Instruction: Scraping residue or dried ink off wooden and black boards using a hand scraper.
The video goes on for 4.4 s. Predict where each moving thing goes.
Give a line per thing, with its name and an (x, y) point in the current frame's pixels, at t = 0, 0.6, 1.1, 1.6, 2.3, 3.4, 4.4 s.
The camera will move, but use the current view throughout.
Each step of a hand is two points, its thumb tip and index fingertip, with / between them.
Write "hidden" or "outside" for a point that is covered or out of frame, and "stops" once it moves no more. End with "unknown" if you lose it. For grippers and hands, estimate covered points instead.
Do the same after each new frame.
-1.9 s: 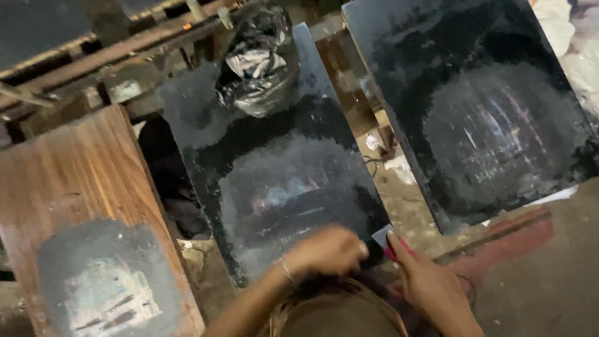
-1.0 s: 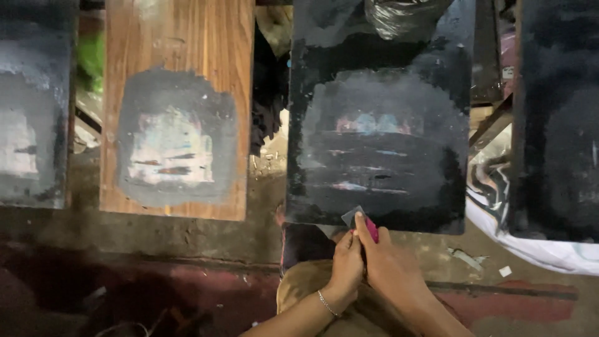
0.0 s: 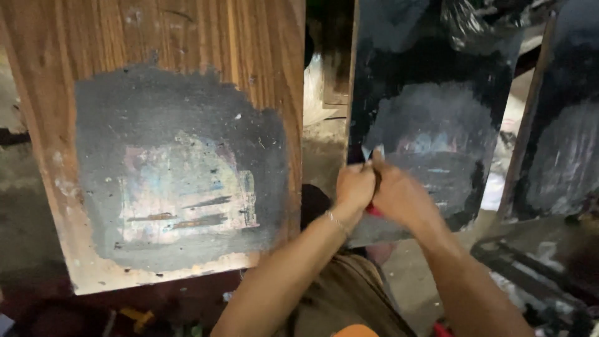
hand scraper with pink cloth-wrapped handle: (373, 161) (397, 191) (380, 233) (395, 153) (405, 232) (433, 101) (410, 240)
left hand: (370, 164)/(376, 175) (398, 199)/(397, 207) (372, 238)/(375, 256) (388, 155)/(393, 164) (397, 234)/(398, 238) (422, 65)/(422, 73) (401, 242)/(411, 256)
right hand: (377, 188)/(375, 161) (401, 223)/(405, 182) (385, 268)/(381, 230) (395, 184)/(389, 155) (414, 265)/(412, 229) (452, 126)/(453, 84) (415, 272)/(411, 234)

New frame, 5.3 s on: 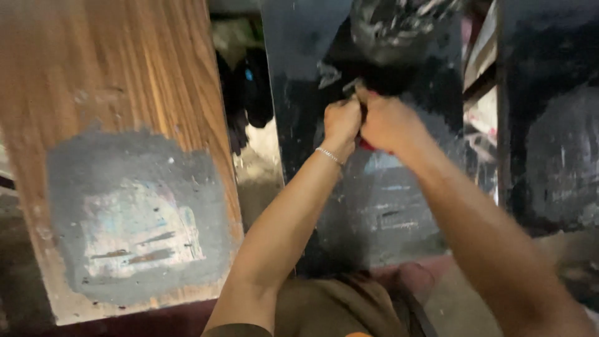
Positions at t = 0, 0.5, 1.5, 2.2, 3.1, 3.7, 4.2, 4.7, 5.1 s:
hand scraper with pink cloth-wrapped handle: (361, 101) (389, 226) (384, 191) (376, 102) (408, 260) (402, 131) (408, 131) (439, 253) (427, 246)
left hand: (357, 97)/(361, 106) (358, 121)/(370, 133) (380, 196)/(397, 204) (375, 98)/(374, 106) (401, 262)/(412, 278) (400, 142)/(408, 145) (387, 87)/(403, 91) (420, 246)/(402, 270) (416, 247)/(426, 262)
right hand: (364, 123)/(367, 108) (386, 243)/(400, 200) (391, 221)/(385, 190) (387, 133)/(390, 99) (415, 296)/(412, 253) (408, 153)/(405, 152) (410, 151)/(416, 107) (441, 273)/(443, 241) (440, 280)/(429, 240)

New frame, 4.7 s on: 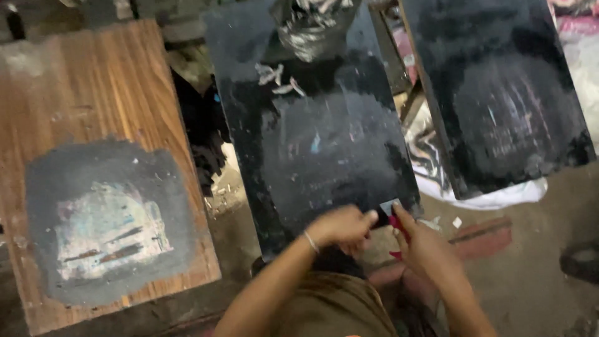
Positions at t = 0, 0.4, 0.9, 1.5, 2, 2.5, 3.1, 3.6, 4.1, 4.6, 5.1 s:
hand scraper with pink cloth-wrapped handle: (393, 216) (386, 215) (355, 106) (371, 139) (411, 214) (383, 124) (380, 119) (419, 217) (393, 119) (344, 79) (298, 77)
bunch of grey ink scrapings: (277, 80) (277, 80) (277, 80) (277, 80) (277, 80) (277, 80) (277, 80) (277, 80) (277, 80) (277, 80) (285, 93)
left hand: (376, 214)/(367, 242) (379, 220)/(390, 232) (352, 115)/(363, 120) (315, 85)/(332, 84) (413, 222)/(416, 239) (379, 135)/(390, 140) (312, 80)/(338, 78) (411, 222)/(418, 228) (394, 132)/(402, 139) (261, 56)/(253, 43) (300, 102)/(283, 56)
right hand: (397, 233)/(396, 205) (400, 242)/(384, 206) (361, 119)/(365, 120) (372, 155)/(373, 118) (418, 240)/(416, 208) (395, 134)/(393, 137) (382, 135)/(379, 101) (423, 239)/(419, 211) (410, 131)/(403, 126) (355, 86)/(338, 66) (303, 82)/(291, 68)

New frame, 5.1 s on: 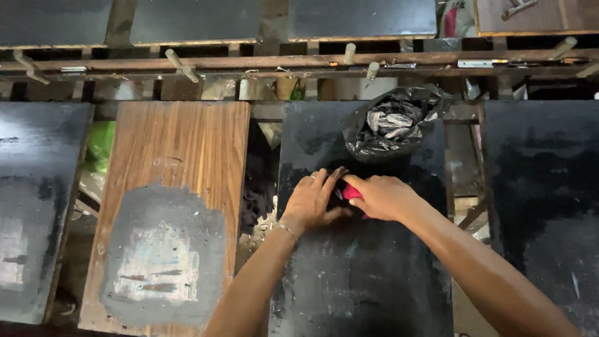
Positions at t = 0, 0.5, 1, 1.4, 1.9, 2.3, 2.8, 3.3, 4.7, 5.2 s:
hand scraper with pink cloth-wrapped handle: (349, 191) (368, 193) (363, 203) (372, 199) (395, 180) (475, 128) (479, 170) (456, 149) (375, 97) (145, 127)
black plastic bag of scrapings: (391, 124) (391, 124) (391, 124) (391, 124) (391, 124) (391, 124) (391, 124) (391, 124) (324, 140) (167, 135)
bunch of grey ink scrapings: (337, 190) (340, 192) (343, 194) (350, 187) (365, 160) hidden hidden hidden hidden hidden
left hand: (346, 211)/(342, 167) (334, 183)/(334, 178) (335, 193)/(334, 191) (366, 204)/(350, 174) (375, 160)/(373, 162) (425, 120)/(416, 91) (365, 177)/(360, 178) (351, 211)/(320, 183) (264, 110)/(257, 101) (82, 109)/(80, 100)
right hand: (352, 200)/(346, 179) (375, 208)/(365, 183) (370, 213)/(359, 190) (374, 208)/(366, 186) (398, 195)/(387, 161) (469, 140)/(481, 102) (457, 183)/(482, 148) (434, 154)/(460, 125) (351, 112)/(356, 59) (123, 132)/(140, 104)

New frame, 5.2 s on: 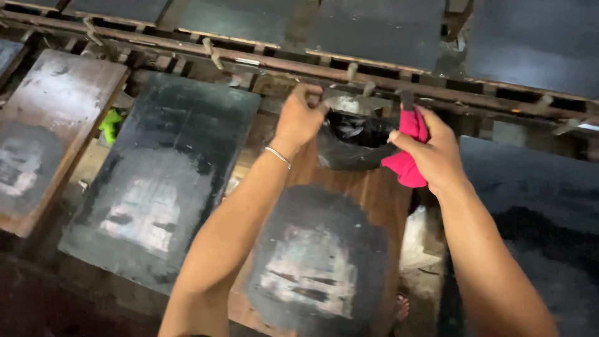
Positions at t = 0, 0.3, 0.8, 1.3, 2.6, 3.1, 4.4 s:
hand scraper with pink cloth-wrapped handle: (410, 133) (416, 157) outside outside (245, 313) (271, 336) outside
black plastic bag of scrapings: (358, 140) (361, 142) (345, 153) stops
left hand: (330, 102)/(321, 93) (309, 138)/(305, 125) outside outside (228, 300)/(243, 266) (287, 210)/(304, 206) outside
right hand: (392, 133)/(403, 109) (401, 164)/(424, 135) outside outside (238, 328)/(254, 296) outside/(287, 319) outside/(254, 336)

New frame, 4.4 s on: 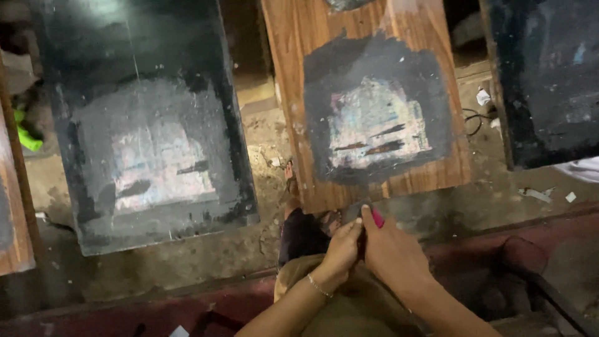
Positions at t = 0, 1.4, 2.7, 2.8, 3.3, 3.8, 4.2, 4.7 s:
hand scraper with pink cloth-wrapped handle: (370, 216) (298, 89) (343, 150) (335, 132) (311, 40) (368, 178) (369, 201) (364, 203)
left hand: (360, 218)/(375, 225) (295, 67)/(303, 92) (333, 157)/(342, 170) (329, 130)/(339, 142) (311, 22)/(312, 38) (350, 160)/(331, 189) (360, 201)/(366, 211) (357, 193)/(374, 207)
right hand: (377, 241)/(366, 207) (283, 83)/(295, 82) (340, 177)/(339, 150) (326, 143)/(333, 141) (307, 36)/(313, 33) (375, 198)/(371, 165) (374, 224)/(372, 191) (374, 239)/(369, 201)

